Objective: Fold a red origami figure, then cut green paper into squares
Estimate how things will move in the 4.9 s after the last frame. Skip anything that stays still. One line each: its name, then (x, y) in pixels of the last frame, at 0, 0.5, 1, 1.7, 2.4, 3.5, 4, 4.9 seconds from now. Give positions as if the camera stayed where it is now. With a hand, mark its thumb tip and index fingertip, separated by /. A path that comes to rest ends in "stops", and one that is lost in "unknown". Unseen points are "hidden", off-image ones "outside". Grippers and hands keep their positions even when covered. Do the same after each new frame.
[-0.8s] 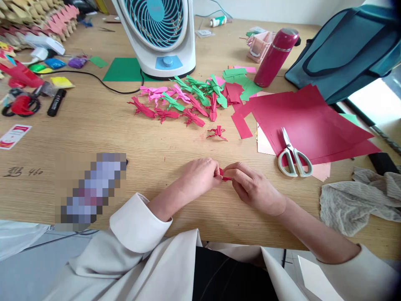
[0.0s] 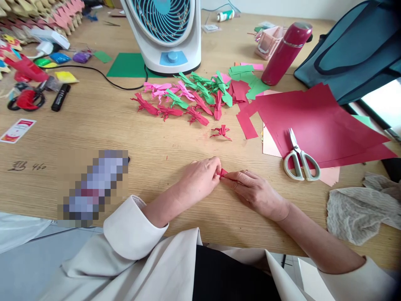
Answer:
red folded origami piece: (224, 173) (219, 174) (218, 173) (218, 174) (218, 174) (236, 175) (236, 174) (236, 172)
left hand: (216, 173)/(219, 174) (209, 188)/(220, 181) (213, 189)/(218, 181) (208, 190)/(217, 179) (205, 190)/(212, 184) (227, 174)/(229, 176) (226, 175)/(229, 177) (233, 175)/(234, 176)
right hand: (235, 188)/(218, 182) (234, 187)/(219, 182) (232, 188)/(217, 180) (233, 187)/(217, 181) (234, 187)/(219, 182) (237, 179)/(244, 187) (233, 182)/(242, 186) (236, 179)/(241, 186)

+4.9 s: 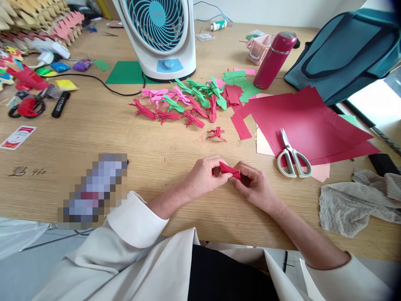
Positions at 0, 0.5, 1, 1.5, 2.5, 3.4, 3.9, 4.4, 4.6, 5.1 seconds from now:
red folded origami piece: (231, 171) (231, 169) (230, 166) (230, 167) (229, 169) (227, 178) (222, 182) stops
left hand: (228, 174)/(229, 175) (232, 174)/(227, 175) (229, 170)/(224, 173) (231, 168)/(223, 174) (229, 174)/(225, 174) (222, 173)/(228, 175) (220, 178)/(224, 183) (217, 188)/(220, 189) stops
right hand: (231, 178)/(236, 184) (232, 178)/(237, 183) (232, 177)/(239, 182) (230, 175)/(238, 180) (233, 173)/(233, 176) (230, 181)/(226, 180) (228, 187)/(226, 188) (230, 190)/(227, 193) (229, 190)/(227, 193) (227, 189)/(227, 191)

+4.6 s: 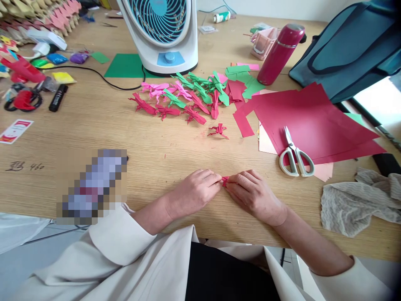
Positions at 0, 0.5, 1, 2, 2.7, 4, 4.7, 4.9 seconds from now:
left hand: (218, 188)/(220, 187) (219, 188)/(221, 187) (225, 184)/(221, 186) (216, 180)/(213, 184) (211, 179)/(212, 183) stops
right hand: (230, 188)/(228, 191) (228, 187)/(228, 189) (230, 186)/(227, 183) (231, 182)/(231, 187) (230, 180)/(229, 184) (231, 181)/(230, 183) stops

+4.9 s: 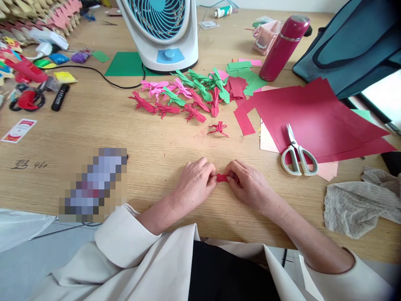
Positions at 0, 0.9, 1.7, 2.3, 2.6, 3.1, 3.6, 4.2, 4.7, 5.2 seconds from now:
red folded origami piece: (222, 178) (224, 177) (228, 178) (229, 179) stops
left hand: (212, 176)/(212, 179) (211, 192)/(223, 179) (221, 201)/(225, 181) (223, 201)/(227, 181) (224, 202)/(227, 181) (224, 201)/(228, 179) (225, 201)/(231, 179) (225, 203)/(230, 180) (225, 201)/(230, 179) (226, 186)/(230, 182)
right hand: (232, 178)/(228, 180) (231, 178)/(228, 180) (237, 177)/(230, 178) (240, 183)/(226, 180) (241, 183)/(226, 181) (241, 183)/(228, 180) (244, 190)/(230, 183) (242, 194)/(230, 182) (250, 197)/(234, 187) (248, 194)/(236, 187)

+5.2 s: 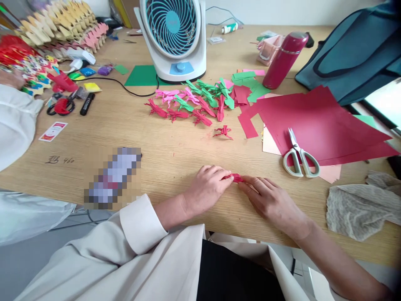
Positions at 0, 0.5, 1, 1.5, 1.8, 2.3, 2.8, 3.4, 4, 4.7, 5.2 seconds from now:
red folded origami piece: (235, 178) (232, 173) (234, 158) (232, 160) (231, 161) (232, 161) (231, 163) (229, 163) (230, 161) (233, 162) (231, 167)
left hand: (229, 183)/(233, 180) (230, 176)/(228, 175) (237, 164)/(229, 161) (234, 163)/(232, 164) (229, 163)/(228, 166) (234, 165)/(229, 166) (228, 163)/(225, 167) (234, 167)/(228, 170) (229, 162)/(226, 166) (231, 162)/(226, 167) (231, 166)/(225, 171)
right hand: (251, 192)/(239, 185) (255, 173)/(241, 167) (235, 159)/(236, 157) (234, 160)/(235, 164) (233, 165)/(233, 167) (234, 166)/(235, 170) (233, 167)/(232, 170) (233, 163)/(235, 169) (235, 162)/(239, 171) (234, 168)/(243, 175) (233, 163)/(234, 171)

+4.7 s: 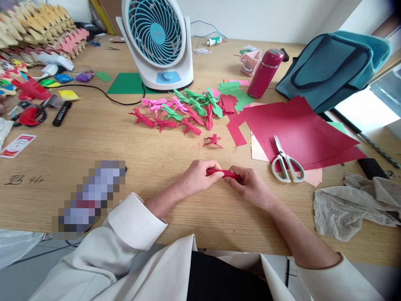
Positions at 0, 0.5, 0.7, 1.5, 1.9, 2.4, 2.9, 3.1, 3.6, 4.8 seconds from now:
red folded origami piece: (224, 173) (223, 178) (224, 179) (224, 178) (224, 177) (221, 173) (219, 171) (220, 170) (220, 175) (217, 169)
right hand: (226, 178)/(235, 186) (224, 175)/(226, 182) (225, 177)/(232, 187) (226, 182)/(232, 189) (230, 182)/(236, 191) (236, 171)/(239, 175) (224, 180)/(228, 187) (222, 180)/(226, 188) (222, 179)/(225, 185) (225, 183)/(217, 182)

